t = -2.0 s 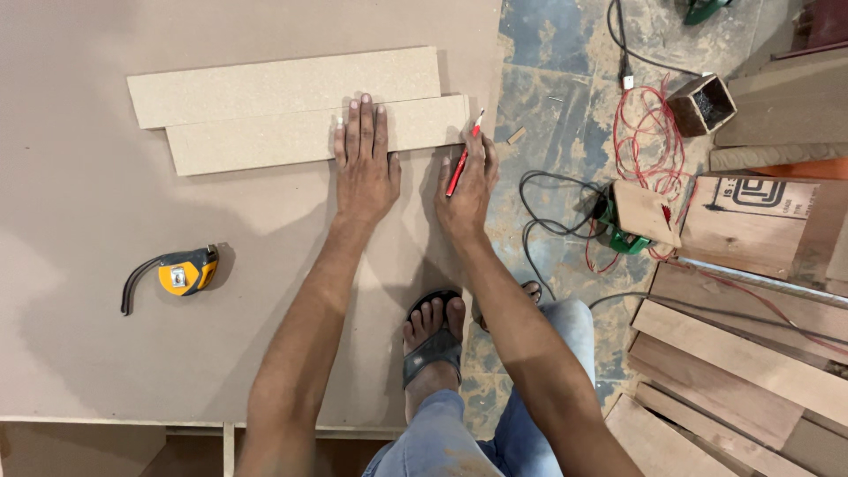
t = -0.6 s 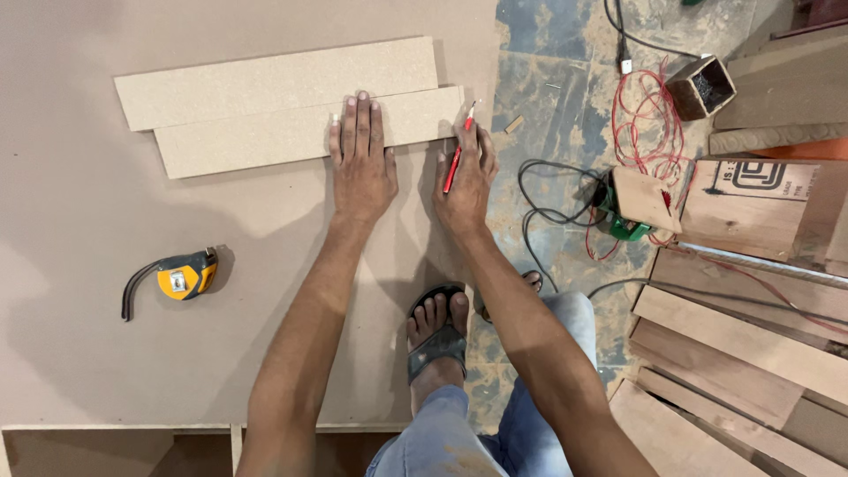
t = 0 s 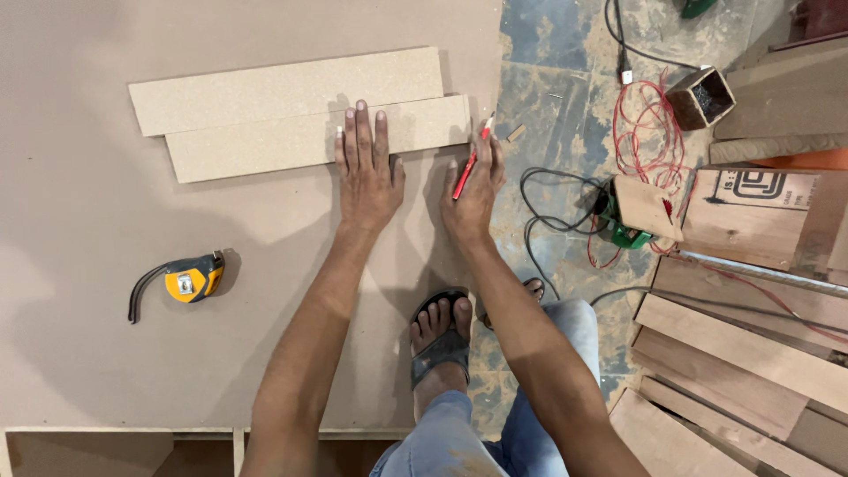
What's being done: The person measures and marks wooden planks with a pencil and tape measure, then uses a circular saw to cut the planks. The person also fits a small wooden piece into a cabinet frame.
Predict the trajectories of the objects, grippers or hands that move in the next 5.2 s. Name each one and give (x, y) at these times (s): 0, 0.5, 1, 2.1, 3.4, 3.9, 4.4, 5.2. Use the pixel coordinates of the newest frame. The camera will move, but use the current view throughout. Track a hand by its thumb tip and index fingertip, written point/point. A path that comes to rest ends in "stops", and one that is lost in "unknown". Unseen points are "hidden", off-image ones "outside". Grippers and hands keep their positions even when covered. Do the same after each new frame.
pale wooden plank: (318, 139) (318, 139) (318, 139) (318, 139) (325, 162) (258, 214) outside outside
red pencil: (473, 158) (491, 158) (479, 159) (467, 159) (383, 207) stops
left hand: (400, 162)/(379, 113) (409, 173)/(414, 128) (408, 171)/(407, 125) (408, 170)/(398, 120) (382, 179)/(352, 128) (294, 262)/(178, 301) unknown
right hand: (453, 166)/(478, 134) (467, 155)/(502, 134) (458, 162)/(489, 132) (447, 168)/(472, 134) (410, 230)/(400, 191) (456, 262)/(423, 243) (487, 432)/(461, 426) outside

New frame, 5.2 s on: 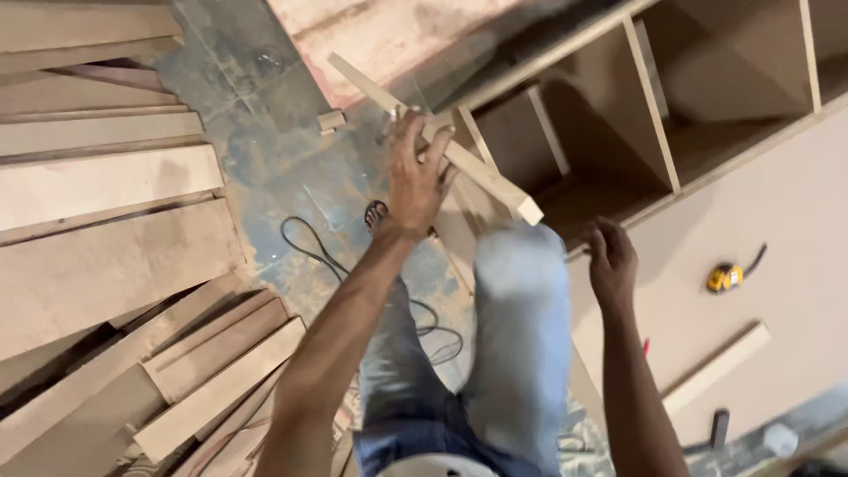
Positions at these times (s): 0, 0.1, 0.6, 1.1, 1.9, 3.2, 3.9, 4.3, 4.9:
pale wooden plank: (435, 136) (429, 123) (398, 140) (440, 145) (455, 128) stops
left hand: (457, 161)/(449, 127) (453, 147)/(440, 109) (425, 151)/(398, 122) (452, 150)/(425, 123) (460, 157)/(443, 116) (459, 159)/(442, 115) (460, 157)/(442, 115) (461, 157)/(441, 115) (460, 147)/(437, 105)
right hand: (594, 220)/(594, 210) (594, 201)/(592, 190) (498, 115)/(493, 105) (494, 92)/(485, 78) (482, 70)/(471, 56) stops

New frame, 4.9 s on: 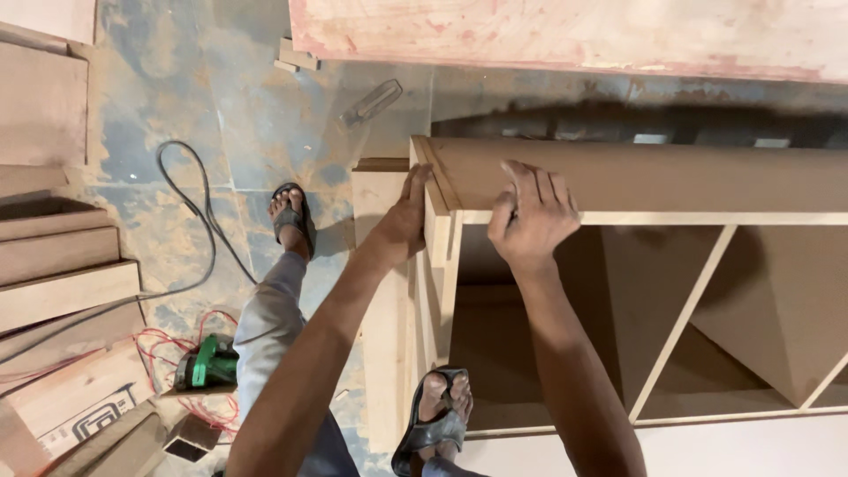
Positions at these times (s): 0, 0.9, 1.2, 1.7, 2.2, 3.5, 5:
pale wooden plank: (435, 201) (434, 218) (435, 217) (435, 214) (430, 214) stops
left hand: (424, 232)/(427, 162) (432, 252)/(440, 186) (431, 250)/(441, 185) (429, 250)/(438, 183) (425, 249)/(433, 182) (426, 255)/(433, 185) (423, 259)/(434, 187)
right hand: (512, 189)/(508, 158) (502, 185)/(500, 178) (503, 183)/(502, 176) (503, 185)/(502, 179) (501, 182)/(504, 179) (502, 182)/(505, 185) (502, 186)/(506, 187)

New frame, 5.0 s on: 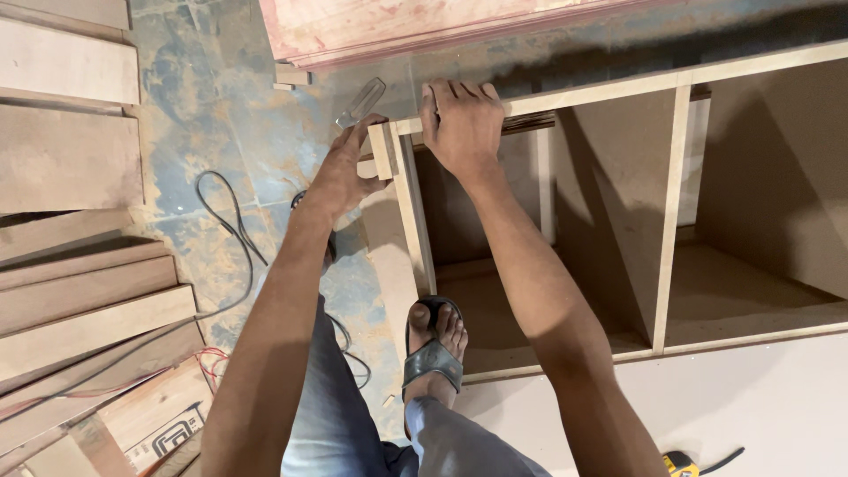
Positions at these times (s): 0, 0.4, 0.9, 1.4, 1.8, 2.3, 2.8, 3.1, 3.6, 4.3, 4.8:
left hand: (387, 191)/(381, 119) (386, 192)/(380, 118) (386, 192)/(380, 119) (389, 191)/(380, 118) (409, 186)/(394, 112) (408, 184)/(395, 112) (396, 183)/(385, 112) (390, 187)/(382, 116) stops

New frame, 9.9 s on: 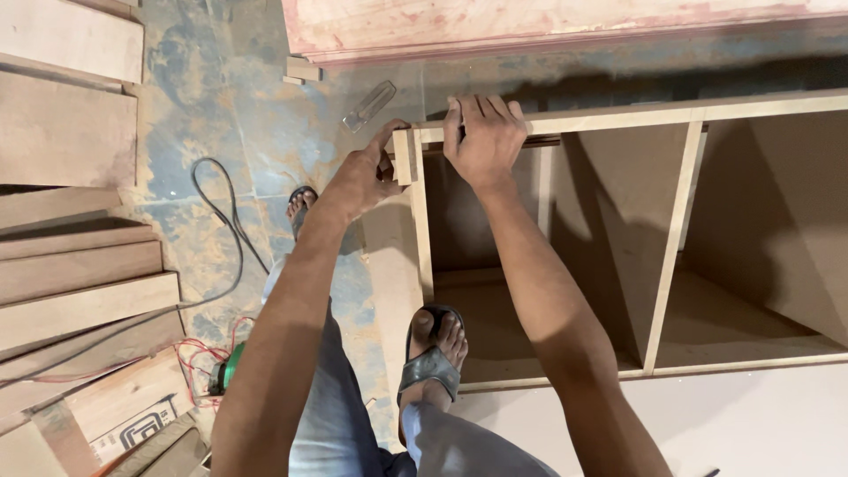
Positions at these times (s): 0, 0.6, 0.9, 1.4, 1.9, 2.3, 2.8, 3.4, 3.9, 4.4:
pale wooden plank: (404, 156) (405, 158) (408, 157) (363, 157) (270, 321) outside outside outside outside outside
left hand: (399, 192)/(398, 120) (401, 193)/(402, 121) (402, 193)/(402, 123) (375, 196)/(364, 121) (378, 433)/(473, 376) outside outside outside outside outside
right hand: (457, 104)/(456, 106) (458, 106)/(456, 107) (456, 106)/(454, 107) (506, 152)/(510, 126) outside/(519, 436) outside outside outside outside outside

